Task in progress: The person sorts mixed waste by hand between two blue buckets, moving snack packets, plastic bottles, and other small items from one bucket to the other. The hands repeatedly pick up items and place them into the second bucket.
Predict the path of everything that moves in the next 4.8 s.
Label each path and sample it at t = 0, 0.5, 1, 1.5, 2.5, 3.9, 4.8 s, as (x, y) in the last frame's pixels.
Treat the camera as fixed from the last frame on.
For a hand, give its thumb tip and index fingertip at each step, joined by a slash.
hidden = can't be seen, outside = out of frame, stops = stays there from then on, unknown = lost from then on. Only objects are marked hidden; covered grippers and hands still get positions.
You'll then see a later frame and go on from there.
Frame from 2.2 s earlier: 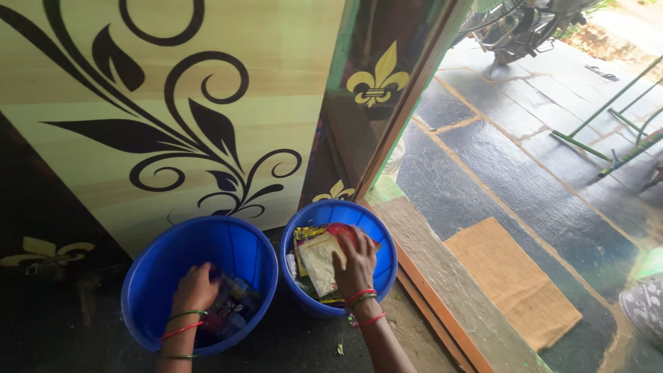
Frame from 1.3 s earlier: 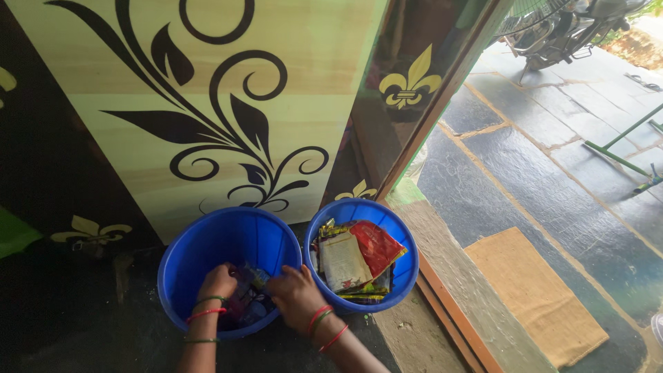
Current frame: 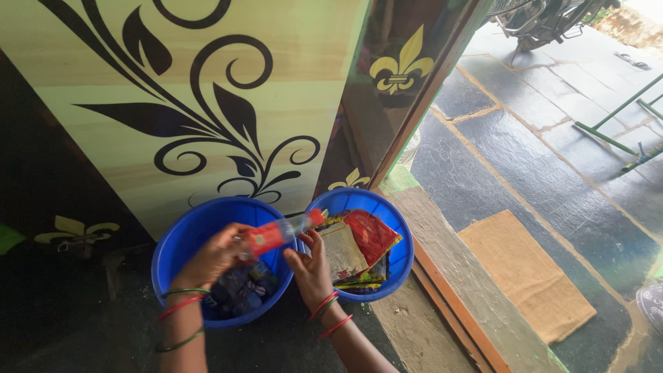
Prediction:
blue plastic bucket: (225, 263) (225, 263) (225, 263) (222, 264) (225, 288) (219, 254) (226, 283)
plastic bottle with red label: (275, 235) (343, 250) (327, 260) stops
left hand: (249, 233)/(258, 235) (268, 243)/(265, 236) (262, 254)/(257, 251) (244, 256)/(243, 255) (232, 260)/(223, 260) (257, 254)/(257, 255) (242, 256)/(234, 259)
right hand: (286, 252)/(305, 228) (338, 249)/(344, 227) (325, 273)/(317, 259) (278, 297)/(263, 288) (277, 314)/(266, 299) (349, 261)/(336, 248) (288, 328)/(281, 323)

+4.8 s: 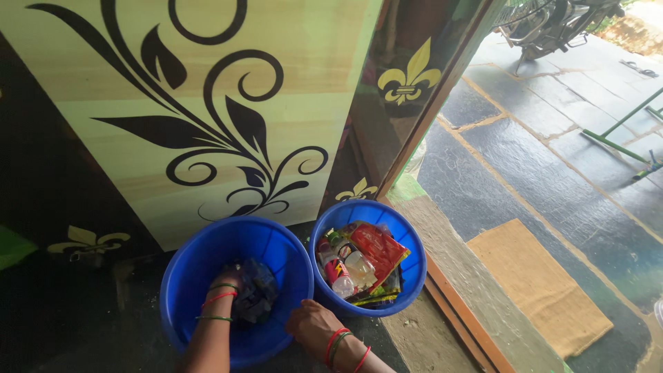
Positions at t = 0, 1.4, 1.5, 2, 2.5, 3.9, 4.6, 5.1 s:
blue plastic bucket: (237, 292) (235, 261) (235, 261) (235, 261) (235, 261) (232, 293) (239, 259) (239, 259)
clear bottle with green cap: hidden (300, 239) (318, 230) (383, 246) (382, 245) (393, 252) stops
black-label Fizz bottle: hidden hidden hidden hidden hidden hidden (336, 228) (365, 240)
left hand: (251, 265)/(243, 268) (265, 238)/(276, 236) (290, 243)/(298, 241) (293, 251)/(294, 250) (276, 258)/(275, 257) (251, 300)/(243, 292) (325, 249)/(323, 222) (285, 262)/(278, 252)
right hand: (300, 338)/(292, 333) (285, 261)/(295, 240) (305, 250)/(312, 232) (376, 260)/(377, 241) (382, 259)/(381, 237) (297, 341)/(277, 336) (332, 251)/(349, 226) (367, 253)/(369, 238)

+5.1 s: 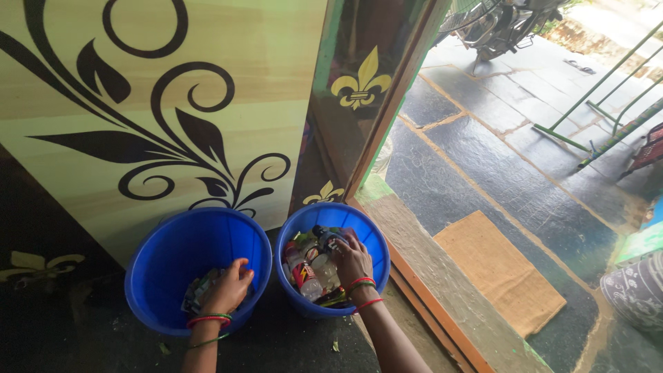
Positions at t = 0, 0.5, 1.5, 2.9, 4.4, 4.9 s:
blue plastic bucket: (199, 273) (206, 289) (181, 326) (188, 283) stops
clear bottle with yellow label: hidden hidden hidden (215, 258) (293, 249) (334, 252)
orange and cream wrapper: hidden hidden hidden (262, 254) (362, 243) (362, 243)
flat brown printed carton: hidden hidden hidden (231, 238) (314, 274) (319, 261)
left hand: (254, 270)/(247, 260) (225, 304)/(234, 301) (236, 308)/(233, 296) (205, 265)/(209, 246) (288, 251)/(296, 238) (248, 248)/(247, 243)
right hand: (334, 254)/(336, 240) (269, 325)/(257, 322) (260, 369)/(257, 363) (274, 280)/(274, 269) (309, 282)/(312, 248) (342, 278)/(347, 250)

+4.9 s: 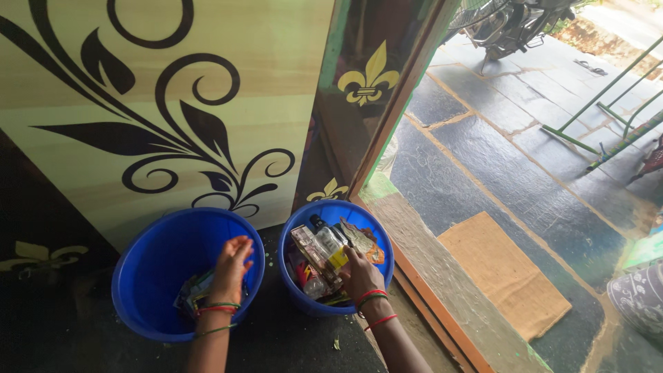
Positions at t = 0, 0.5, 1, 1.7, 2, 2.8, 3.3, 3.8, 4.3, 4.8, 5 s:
blue plastic bucket: (189, 275) (189, 275) (200, 304) (189, 315) (187, 288) (186, 270) stops
yellow and maroon sachet: hidden hidden hidden hidden (201, 267) (249, 230) (292, 211) (325, 213) (335, 217) (322, 204) (350, 233)
green and white packet: hidden hidden hidden hidden hidden (292, 243) (360, 191) (360, 235) stops
yellow and green packet: hidden hidden hidden hidden hidden (283, 193) (306, 205) (331, 206) (342, 208) (344, 218) (344, 226)
left hand: (248, 242)/(247, 238) (227, 300)/(227, 294) (205, 284)/(197, 271) (214, 295)/(207, 292) (199, 261)/(189, 256) (248, 215)/(249, 206) (267, 207)/(265, 201) (287, 202)/(290, 197) (294, 203)/(295, 199) (282, 198)/(284, 198) (316, 222)/(317, 212)
right hand: (341, 274)/(346, 247) (273, 299)/(266, 286) (252, 362)/(253, 348) (263, 365)/(258, 356) (245, 336)/(243, 323) (315, 217)/(314, 213) (383, 202)/(385, 194) (363, 219)/(361, 204) (357, 213)/(352, 205) (377, 216)/(366, 207) (381, 245)/(358, 235)

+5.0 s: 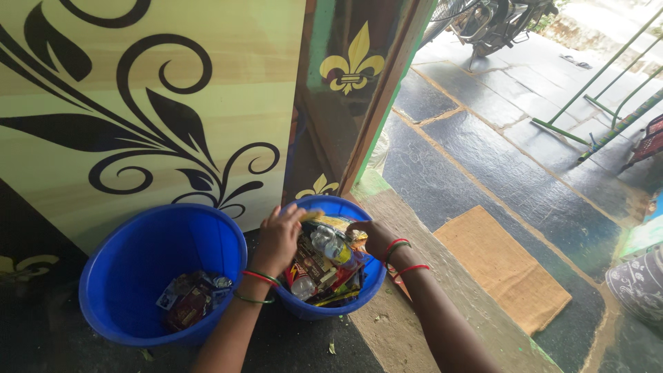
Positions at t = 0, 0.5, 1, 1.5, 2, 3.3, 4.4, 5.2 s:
blue plastic bucket: (163, 275) (163, 276) (190, 270) (304, 262) stops
blue plastic bucket: (327, 258) (325, 254) (345, 316) (301, 355) (142, 329) (198, 288) (203, 284) (203, 284)
yellow and maroon sachet: (306, 216) (163, 270) stops
green and white packet: (349, 231) (349, 231) (349, 231) (349, 231) (349, 231) (236, 243) (318, 267) (318, 267)
yellow and green packet: (334, 224) (342, 224) (342, 224) (342, 224) (342, 224) (342, 224) (251, 220) (317, 202)
left hand: (301, 219)/(302, 209) (254, 255)/(239, 226) (243, 285)/(254, 269) (244, 270)/(239, 261) (79, 305)/(44, 312) (223, 257)/(218, 247) (240, 229)/(236, 226) (260, 229)/(248, 211)
right hand: (372, 241)/(348, 232) (375, 244)/(378, 223) (393, 282)/(378, 254) (356, 316)/(351, 298) (290, 277)/(283, 258) (260, 256)/(253, 245) (314, 241)/(312, 234) (334, 210)/(337, 206)

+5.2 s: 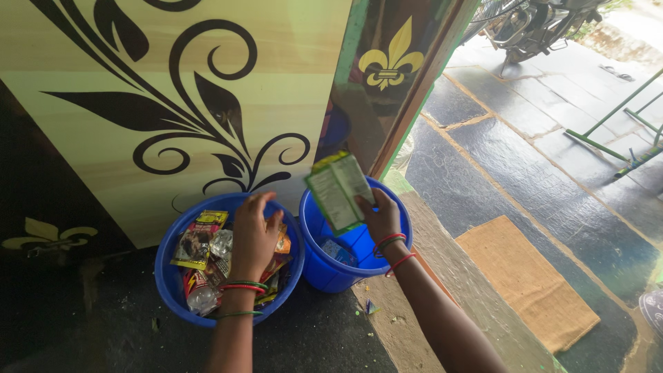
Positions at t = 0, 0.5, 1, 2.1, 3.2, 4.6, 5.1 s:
black-label Fizz bottle: hidden hidden hidden hidden (247, 232) (341, 220) (328, 244)
clear bottle with yellow label: (222, 245) (222, 245) (248, 251) (338, 218) hidden hidden hidden
orange and cream wrapper: (282, 243) (283, 225) (328, 211) (330, 247) hidden hidden hidden
yellow and maroon sachet: (199, 240) (199, 240) (199, 240) (188, 251) (336, 225) hidden hidden
yellow and green packet: (340, 193) (336, 249) (336, 249) hidden hidden hidden hidden
left hand: (287, 211)/(276, 194) (282, 226)/(279, 222) (260, 232)/(236, 212) (239, 238)/(215, 214) (256, 233)/(239, 215) (263, 223)/(243, 216) (280, 252)/(241, 228)
right hand: (357, 201)/(360, 197) (338, 228)/(338, 204) (351, 208)/(352, 202) (338, 222)/(354, 204) (349, 219)/(366, 202) (339, 211)/(363, 200) (326, 228)/(328, 221)

